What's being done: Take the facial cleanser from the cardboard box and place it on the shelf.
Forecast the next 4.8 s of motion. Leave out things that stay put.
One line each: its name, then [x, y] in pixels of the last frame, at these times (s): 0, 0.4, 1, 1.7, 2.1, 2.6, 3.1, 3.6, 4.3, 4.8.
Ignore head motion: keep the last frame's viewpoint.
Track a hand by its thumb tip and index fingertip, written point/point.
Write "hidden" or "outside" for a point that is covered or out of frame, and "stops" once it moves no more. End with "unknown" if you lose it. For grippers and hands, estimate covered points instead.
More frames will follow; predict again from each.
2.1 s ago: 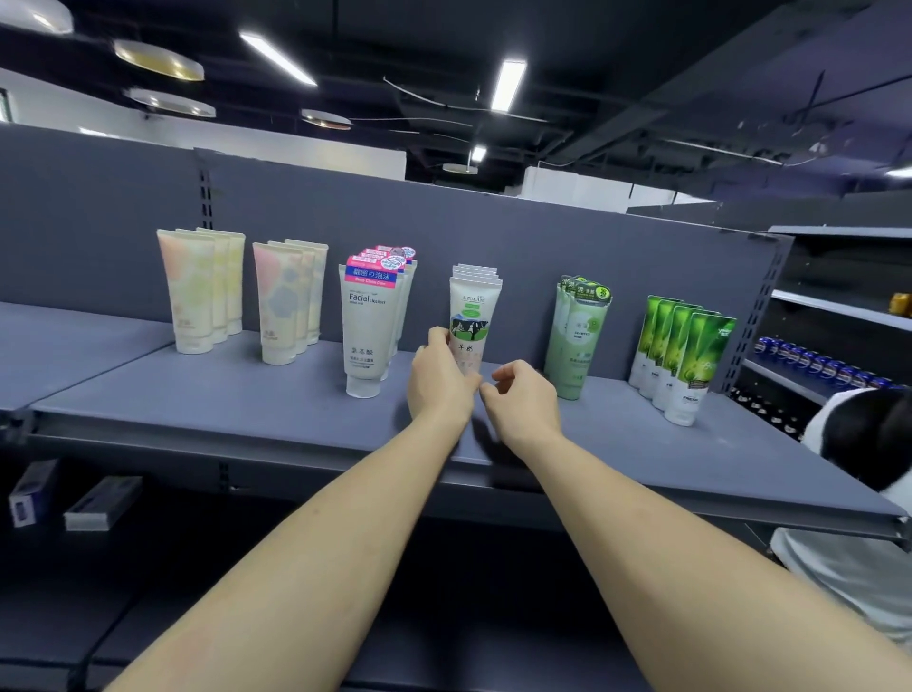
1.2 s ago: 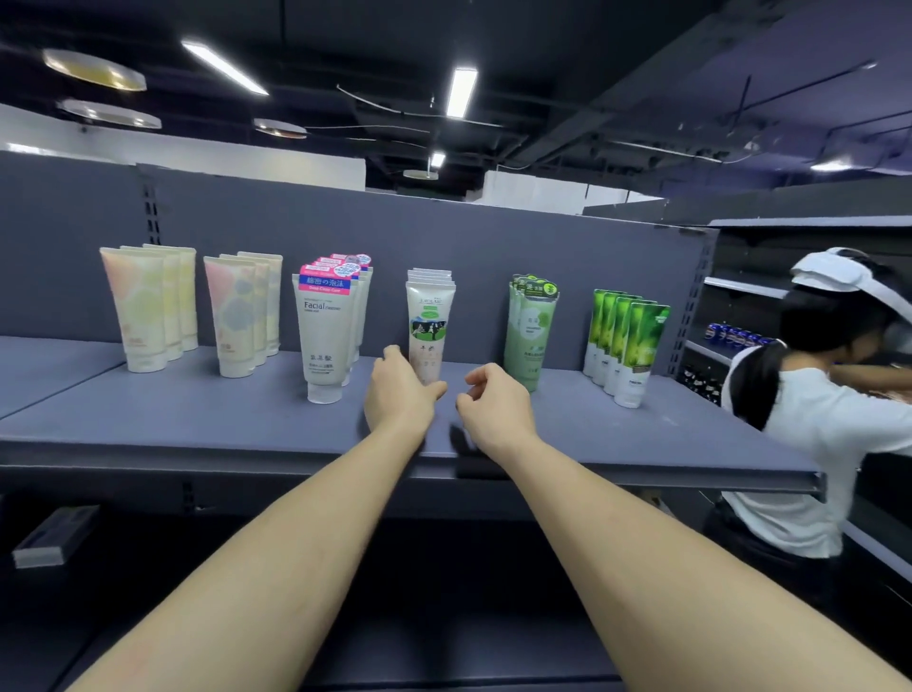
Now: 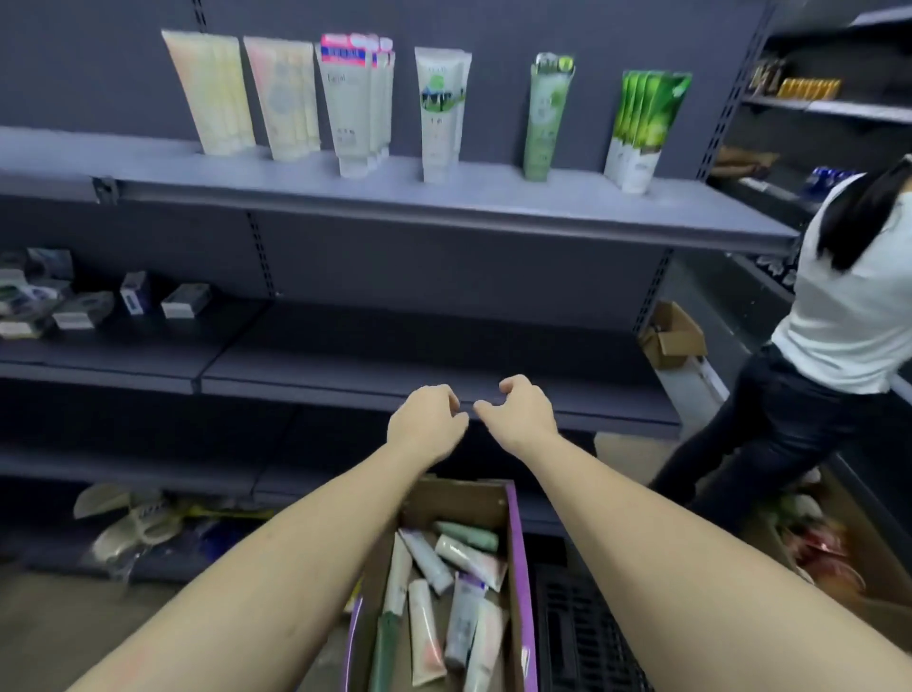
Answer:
peach and yellow pastel tube: [425, 632] [425, 632] [425, 632] [428, 621] [437, 629] [445, 599] [429, 545] [431, 448] [432, 248] [370, 174]
white Facial tube with pink and blue label: [463, 619] [463, 619] [463, 619] [464, 604] [462, 598] [478, 551] [485, 501] [481, 433] [496, 247] [459, 175]
left hand: [461, 408]/[455, 403] [449, 491]/[448, 488] [441, 558]/[432, 559] [433, 586]/[436, 584] [429, 602]/[424, 616] [430, 614]/[424, 588] [434, 581]/[411, 560] [445, 484]/[417, 468] [452, 289]/[413, 264] [401, 215]/[363, 203]
right hand: [481, 398]/[505, 380] [469, 494]/[490, 478] [466, 583]/[481, 573] [451, 611]/[473, 602] [454, 618]/[472, 607] [458, 572]/[476, 563] [469, 522]/[491, 505] [464, 457]/[488, 436] [472, 275]/[509, 250] [430, 203]/[473, 190]

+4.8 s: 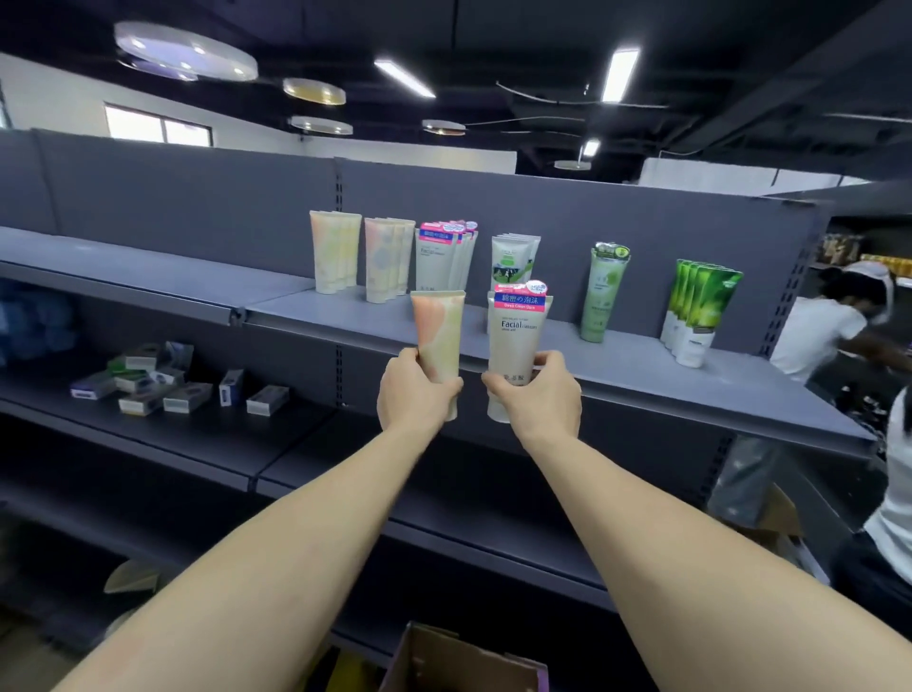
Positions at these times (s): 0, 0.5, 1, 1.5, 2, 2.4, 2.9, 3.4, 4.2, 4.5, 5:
peach and yellow pastel tube: [437, 350] [352, 285] [339, 263] [361, 257] [362, 261] [315, 253] [310, 250] [319, 253] stops
white Facial tube with pink and blue label: [514, 351] [433, 297] [423, 283] [435, 279] [427, 275] stops
left hand: [460, 378]/[430, 362] [369, 315]/[349, 291] [356, 295]/[338, 273] [374, 283]/[357, 265] [373, 285]/[355, 267] [325, 276]/[309, 261] [318, 275]/[299, 259] [323, 278]/[309, 264] [314, 309]/[320, 294] [312, 385]/[315, 360] [357, 556]/[367, 513]
right hand: [486, 372]/[526, 364] [398, 312]/[438, 308] [389, 295]/[426, 294] [407, 291]/[440, 291] [398, 271]/[420, 282] [346, 273]/[347, 279] [348, 277]/[349, 279] [360, 281]/[357, 287] [339, 309]/[356, 320] [344, 398]/[383, 407] [397, 578]/[446, 569]

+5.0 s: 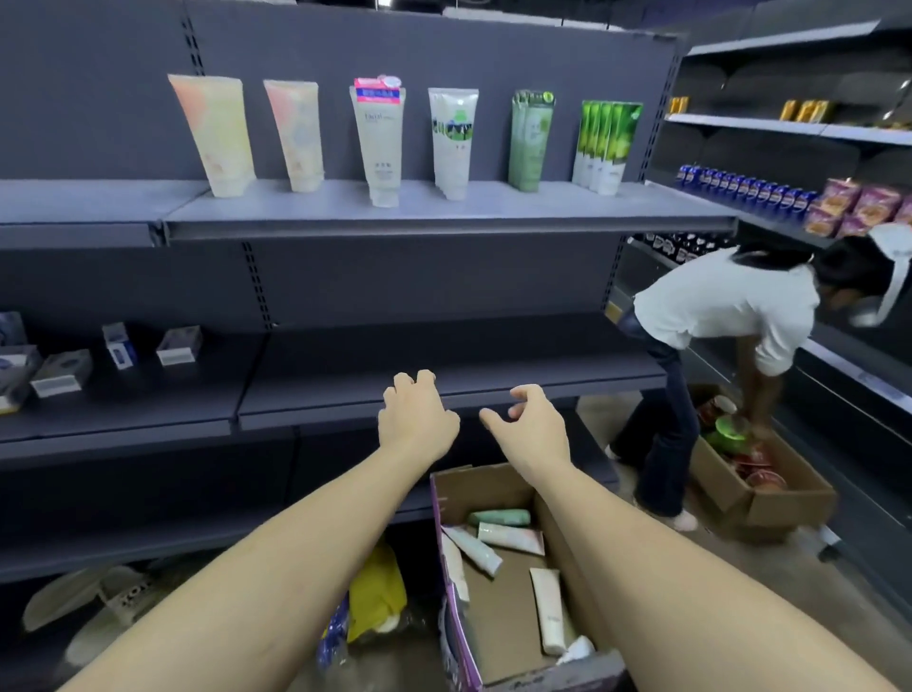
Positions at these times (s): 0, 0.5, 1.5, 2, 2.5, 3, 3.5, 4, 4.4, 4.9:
white Facial tube with pink and blue label: [475, 551] [475, 551] [475, 551] [470, 542] [489, 567] [499, 519] [484, 423] [485, 287] [483, 201] [442, 179]
pink pastel tube: [549, 609] [549, 609] [547, 588] [536, 581] [529, 568] [529, 513] [538, 407] [553, 288] [559, 200] [541, 172]
left hand: [444, 407]/[428, 376] [479, 472]/[463, 452] [496, 561]/[491, 566] [494, 549]/[485, 564] [500, 571]/[501, 583] [517, 524]/[496, 536] [506, 450]/[475, 440] [506, 322]/[471, 307] [507, 241]/[466, 226] [472, 221]/[430, 205]
right hand: [486, 407]/[514, 389] [513, 472]/[533, 454] [532, 606]/[553, 590] [530, 579]/[545, 579] [516, 573]/[524, 577] [523, 516]/[528, 524] [530, 432]/[541, 422] [537, 315]/[548, 299] [533, 231]/[552, 218] [514, 202]/[533, 192]

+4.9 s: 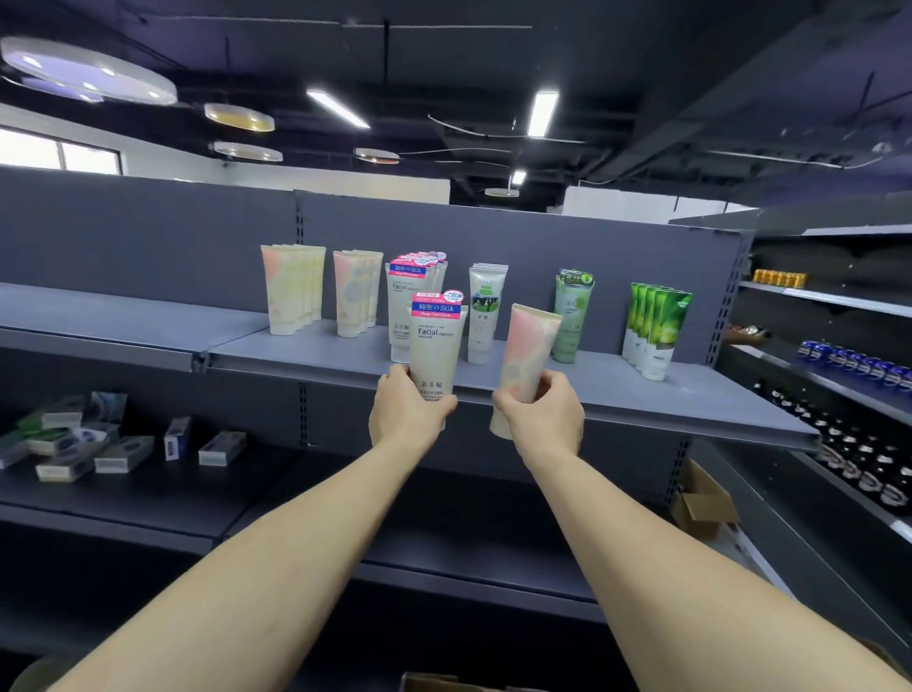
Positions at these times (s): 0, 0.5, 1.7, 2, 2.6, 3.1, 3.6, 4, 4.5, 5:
white Facial tube with pink and blue label: [435, 355] [407, 362] [272, 289] [296, 285] [308, 289] [320, 297] [394, 309] [410, 312] stops
pink pastel tube: [523, 365] [493, 377] [323, 301] [336, 296] stops
left hand: [454, 399]/[417, 378] [431, 404]/[391, 386] [276, 323]/[249, 305] [305, 313]/[278, 299] [316, 317]/[291, 302] [321, 331]/[297, 311] [402, 344]/[373, 325] [423, 348]/[392, 328] [417, 348]/[389, 331] [398, 371]/[375, 342]
right hand: [498, 388]/[526, 379] [469, 401]/[501, 387] [301, 321]/[329, 312] [316, 313]/[345, 304] [326, 311]/[356, 301] [336, 316]/[355, 317] [413, 329]/[425, 325] [440, 347]/[449, 341] [440, 358]/[449, 349] [440, 399]/[453, 386]

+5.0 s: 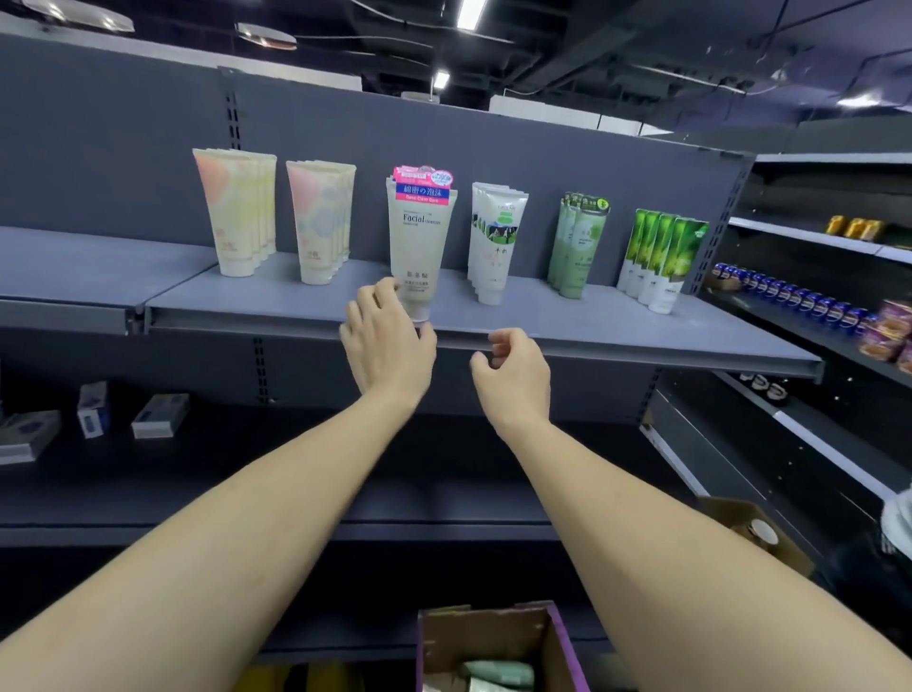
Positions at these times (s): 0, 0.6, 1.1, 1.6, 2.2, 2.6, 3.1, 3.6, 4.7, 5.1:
peach and yellow pastel tube: hidden outside outside outside outside outside outside outside [530, 367] [582, 277]
bright green and white tube: hidden outside outside outside outside outside outside outside [610, 377] [656, 291]
left hand: [426, 319]/[392, 285] [489, 544]/[477, 527] [488, 653]/[472, 631] outside outside outside outside outside [554, 423]/[517, 381] [597, 332]/[565, 290]
right hand: [480, 351]/[490, 334] [531, 537]/[551, 509] [526, 672]/[547, 649] outside outside outside outside outside [578, 407]/[592, 391] [621, 320]/[636, 307]

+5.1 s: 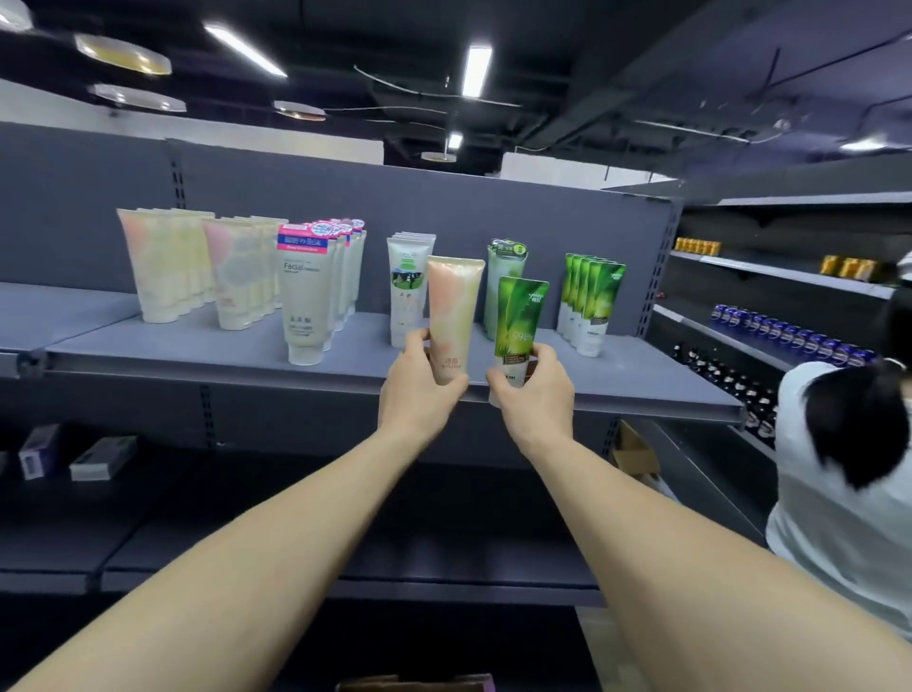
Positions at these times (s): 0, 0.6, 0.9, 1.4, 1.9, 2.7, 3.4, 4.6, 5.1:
peach and yellow pastel tube: [452, 322] [561, 290] [570, 292] [560, 290] [518, 304] [530, 302] [562, 298] [558, 301] [499, 293]
bright green and white tube: [516, 335] [616, 310] [607, 308] [603, 306] [554, 326] [556, 346] [625, 292] [612, 311] [612, 313]
left hand: [468, 377]/[438, 335] [547, 340]/[518, 307] [551, 339]/[521, 307] [538, 340]/[511, 305] [496, 355]/[464, 320] [507, 355]/[478, 316] [534, 349]/[509, 312] [534, 351]/[507, 315] [482, 344]/[456, 305]
right hand: [495, 365]/[515, 352] [595, 338]/[615, 329] [584, 335]/[608, 324] [582, 337]/[607, 327] [581, 337]/[613, 335] [579, 342]/[591, 337] [614, 305]/[624, 317] [597, 328]/[627, 329] [537, 323]/[545, 320]

